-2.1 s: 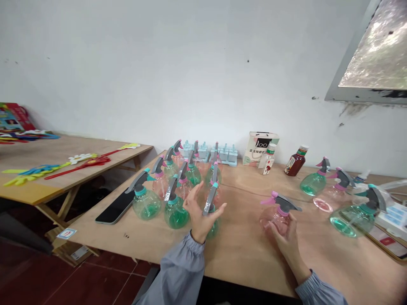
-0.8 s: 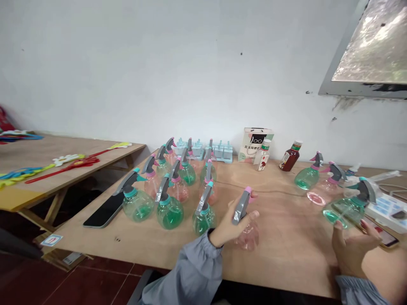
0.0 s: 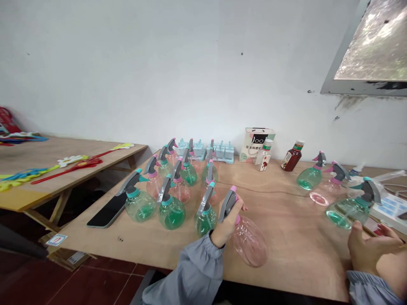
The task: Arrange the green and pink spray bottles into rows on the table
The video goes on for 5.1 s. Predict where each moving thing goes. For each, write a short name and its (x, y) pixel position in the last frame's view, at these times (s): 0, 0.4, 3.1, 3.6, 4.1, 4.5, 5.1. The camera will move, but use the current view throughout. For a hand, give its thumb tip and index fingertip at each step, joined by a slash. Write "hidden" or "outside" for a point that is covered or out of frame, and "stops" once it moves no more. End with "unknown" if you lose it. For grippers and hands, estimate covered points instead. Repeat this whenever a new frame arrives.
pink spray bottle: (245, 234) (241, 241) (231, 163) stops
green spray bottle with teal collar: (352, 208) (352, 208) (282, 212) (266, 213) (254, 214) (247, 227) (253, 213)
left hand: (243, 197)/(243, 206) (251, 203)/(249, 209) (240, 168)/(230, 163) (275, 208)/(261, 185) (252, 188)/(248, 185) (259, 196)/(257, 199) (245, 179)/(247, 189)
right hand: (346, 223)/(382, 225) (348, 225)/(379, 225) (272, 225)/(289, 214) (256, 226)/(272, 212) (329, 203)/(337, 200) (322, 197)/(339, 199) (322, 199)/(334, 200)

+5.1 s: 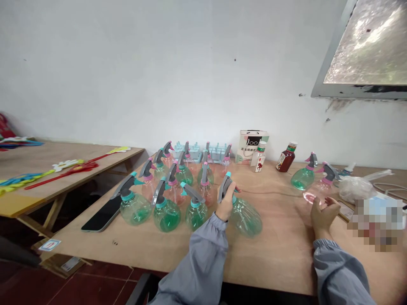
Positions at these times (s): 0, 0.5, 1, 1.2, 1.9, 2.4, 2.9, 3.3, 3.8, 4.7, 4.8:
green spray bottle with teal collar: (244, 213) (238, 216) (234, 202) (235, 199) (232, 181) (227, 173) stops
pink spray bottle: (319, 188) (319, 188) (319, 188) (319, 188) (315, 193) (282, 208) (253, 218) (241, 222) (242, 217) (235, 219) (235, 223)
green spray bottle with pink collar: (304, 175) (304, 175) (304, 175) (304, 175) (304, 175) (304, 175) (304, 175) (304, 175) (302, 176) (262, 207) (261, 209)
left hand: (237, 180)/(240, 190) (252, 191)/(249, 192) (241, 181)/(237, 179) (245, 187)/(234, 175) (238, 181)/(228, 174) (234, 176)/(222, 173) (256, 201)/(248, 186) (236, 196)/(239, 203) (242, 201)/(242, 199) (244, 202)/(243, 201) (239, 199)/(240, 206)
right hand: (314, 198)/(326, 199) (316, 198)/(327, 199) (315, 198)/(326, 199) (314, 196)/(328, 198) (303, 192)/(326, 194) (270, 216)/(289, 211) (248, 235)/(260, 219) (306, 170)/(320, 174) (300, 165)/(310, 167) (261, 205)/(264, 196) (261, 206)/(264, 196)

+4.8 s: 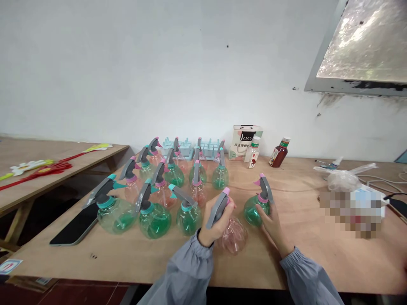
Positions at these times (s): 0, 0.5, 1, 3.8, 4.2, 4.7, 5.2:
pink spray bottle: (232, 230) (225, 213) (228, 204) (226, 207) (225, 205) (228, 207) (234, 213)
green spray bottle with pink collar: (257, 207) (258, 208) (258, 209) (297, 211) (295, 180) (295, 171) (295, 171)
left hand: (235, 201)/(236, 208) (233, 191)/(232, 187) (233, 202)/(224, 186) (231, 213)/(221, 194) (230, 212)/(222, 195) (229, 216)/(223, 196) (244, 223)/(227, 209)
right hand: (257, 204)/(259, 193) (258, 206)/(260, 195) (256, 191)/(253, 180) (286, 219)/(304, 206) (288, 185)/(304, 183) (287, 174)/(298, 172) (235, 215)/(230, 187)

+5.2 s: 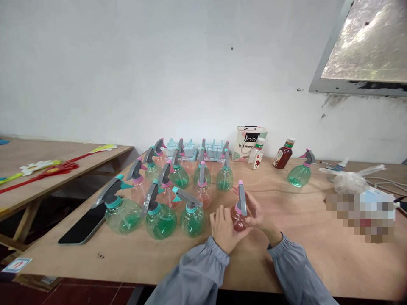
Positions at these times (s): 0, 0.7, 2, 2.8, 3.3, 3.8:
green spray bottle with teal collar: (225, 175) (225, 175) (225, 173) (233, 183) (236, 189) (240, 197)
pink spray bottle: (240, 214) (251, 227) (262, 268) (310, 208) (321, 187) (324, 187)
left hand: (250, 225)/(232, 210) (220, 215)/(221, 205) (236, 181)/(217, 171) (238, 195)/(224, 182) (240, 200)/(227, 185) (245, 210)/(231, 192)
right hand: (242, 216)/(236, 188) (274, 210)/(243, 184) (276, 234)/(242, 213) (320, 194)/(323, 192) (325, 176)/(329, 180) (294, 188)/(300, 181)

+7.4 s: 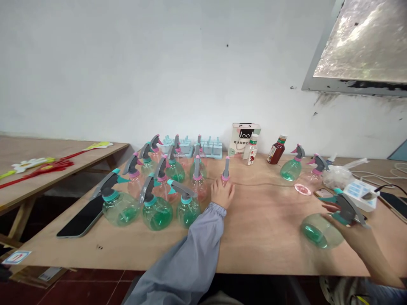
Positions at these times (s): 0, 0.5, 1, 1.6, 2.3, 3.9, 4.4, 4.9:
pink spray bottle: (224, 180) (225, 180) (227, 183) (237, 196) (228, 213) hidden hidden (349, 218)
green spray bottle with teal collar: hidden (335, 204) (329, 195) stops
green spray bottle with teal collar: (188, 209) (188, 209) (188, 209) (188, 209) (188, 209) (199, 211) (199, 212) (207, 215)
left hand: (232, 186)/(231, 179) (231, 186)/(231, 178) (235, 191)/(237, 182) (240, 218)/(245, 208) (198, 210)/(176, 200) (204, 216)/(191, 199) (204, 216)/(191, 200) (211, 223)/(201, 204)

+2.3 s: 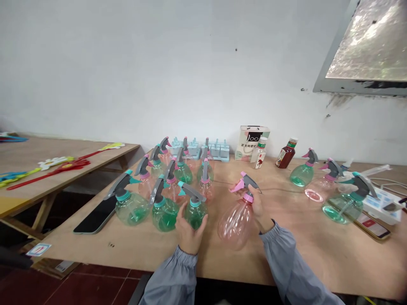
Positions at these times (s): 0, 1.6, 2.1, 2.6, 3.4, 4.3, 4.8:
pink spray bottle: (238, 219) hidden hidden (371, 231) stops
green spray bottle with teal collar: (195, 212) (206, 214) (206, 215) (214, 218) (231, 217) (228, 225) (230, 225)
left hand: (204, 213)/(184, 202) (211, 220)/(198, 202) (211, 220)/(199, 203) (218, 227)/(208, 207) (213, 189)/(198, 175) (215, 194)/(205, 179) (215, 194)/(205, 180)

